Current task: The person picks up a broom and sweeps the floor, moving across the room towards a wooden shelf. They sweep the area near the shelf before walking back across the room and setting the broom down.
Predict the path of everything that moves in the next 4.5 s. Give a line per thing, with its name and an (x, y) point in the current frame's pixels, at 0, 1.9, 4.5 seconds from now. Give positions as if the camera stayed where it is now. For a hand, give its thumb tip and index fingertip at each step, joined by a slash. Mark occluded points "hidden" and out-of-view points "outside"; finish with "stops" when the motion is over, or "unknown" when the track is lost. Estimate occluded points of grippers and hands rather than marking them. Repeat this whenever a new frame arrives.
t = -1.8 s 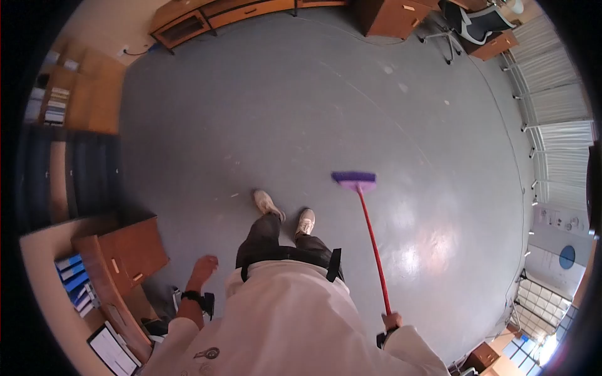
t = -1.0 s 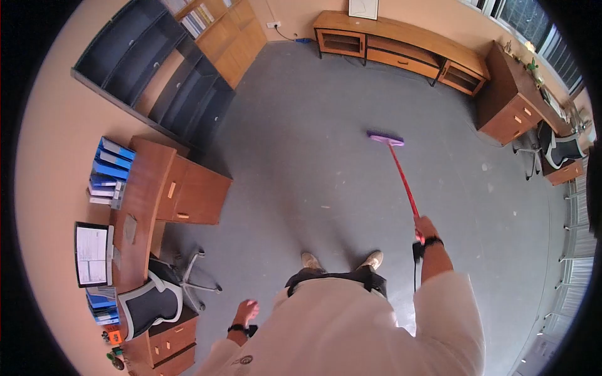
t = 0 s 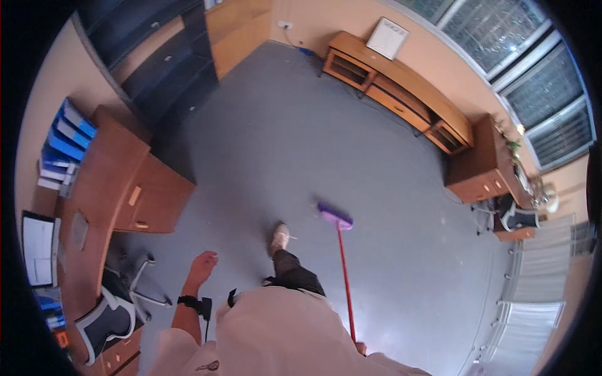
purple broom with red handle: (345, 270) (207, 117) hidden
left hand: (214, 261)/(214, 260) (146, 253)/(145, 255) unknown
right hand: (347, 340)/(353, 347) (202, 144)/(207, 149) unknown

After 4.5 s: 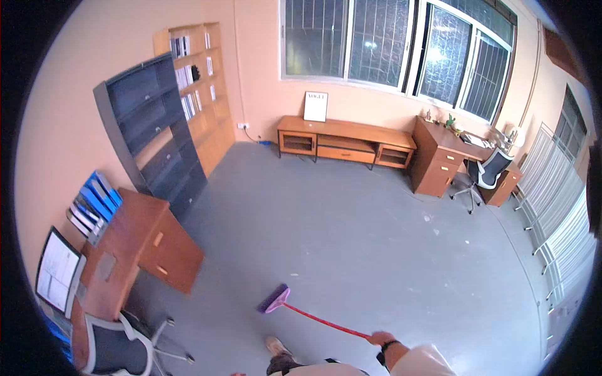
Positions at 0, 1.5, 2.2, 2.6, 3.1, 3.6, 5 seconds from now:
purple broom with red handle: hidden (325, 357) outside (392, 342) (419, 337) (463, 357) (453, 268)

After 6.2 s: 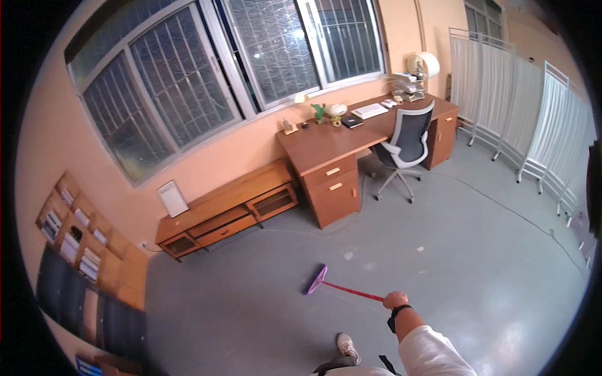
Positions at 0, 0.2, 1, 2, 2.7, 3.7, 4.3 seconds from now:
purple broom with red handle: (381, 320) (382, 312) (431, 276) (454, 352) (468, 350) outside outside

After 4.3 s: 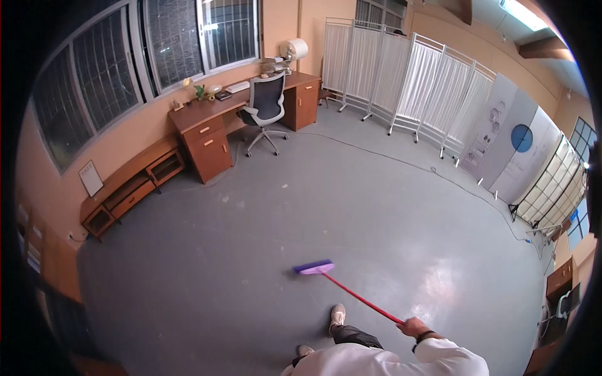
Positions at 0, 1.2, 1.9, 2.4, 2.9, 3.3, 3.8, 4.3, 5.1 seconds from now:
purple broom with red handle: (357, 297) (414, 296) (379, 261) (413, 262) (434, 250) (394, 193) (399, 202) (441, 243) (397, 161)
left hand: (259, 365)/(259, 365) outside (339, 366)/(338, 369) (324, 292)/(323, 295) (332, 292)/(333, 295) (347, 285)/(346, 288) (370, 274)/(367, 277) (371, 277)/(371, 280) (396, 268)/(394, 271)
right hand: (397, 325)/(405, 327) (458, 302)/(464, 301) (419, 281)/(422, 283) (462, 267)/(467, 269) (470, 269)/(476, 274) (413, 216)/(413, 221) (426, 222)/(427, 224) (479, 259)/(483, 261) (412, 179)/(412, 183)

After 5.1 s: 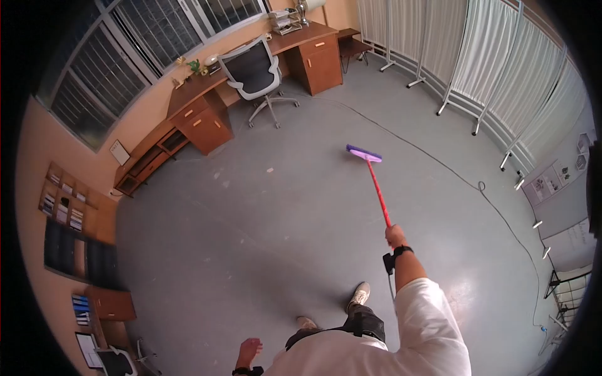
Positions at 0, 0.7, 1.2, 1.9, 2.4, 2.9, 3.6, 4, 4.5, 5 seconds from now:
purple broom with red handle: (378, 192) (404, 301) (412, 286) (445, 196) (466, 288) (439, 343) (503, 249) (478, 268) (431, 348) (445, 342)
left hand: (258, 342)/(259, 342) (285, 311)/(285, 312) (288, 318)/(289, 319) (323, 328)/(322, 326) (326, 312)/(325, 313) (321, 325)/(319, 325) (331, 358)/(330, 356) (343, 363)/(341, 364) (326, 344)/(325, 343) (305, 375)/(306, 373)
right hand: (388, 231)/(388, 236) (412, 358)/(415, 359) (431, 336)/(434, 344) (458, 225)/(456, 225) (462, 332)/(459, 335) outside (489, 268)/(486, 271) (464, 306)/(466, 305) outside outside

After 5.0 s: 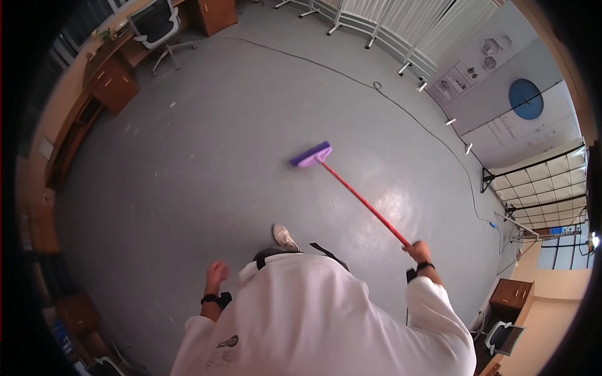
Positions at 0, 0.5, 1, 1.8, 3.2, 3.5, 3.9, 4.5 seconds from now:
purple broom with red handle: (360, 198) (354, 217) (353, 299) (269, 256) (345, 355) (344, 339) (331, 337) outside
left hand: (223, 264)/(225, 264) (243, 343)/(244, 343) (239, 328)/(238, 325) (217, 372)/(219, 371) (250, 373)/(250, 371) outside/(249, 373) outside outside
right hand: (404, 248)/(412, 252) (362, 265)/(363, 265) (375, 350)/(381, 350) (277, 286)/(280, 286) outside (365, 375)/(369, 375) (330, 356)/(331, 357) outside

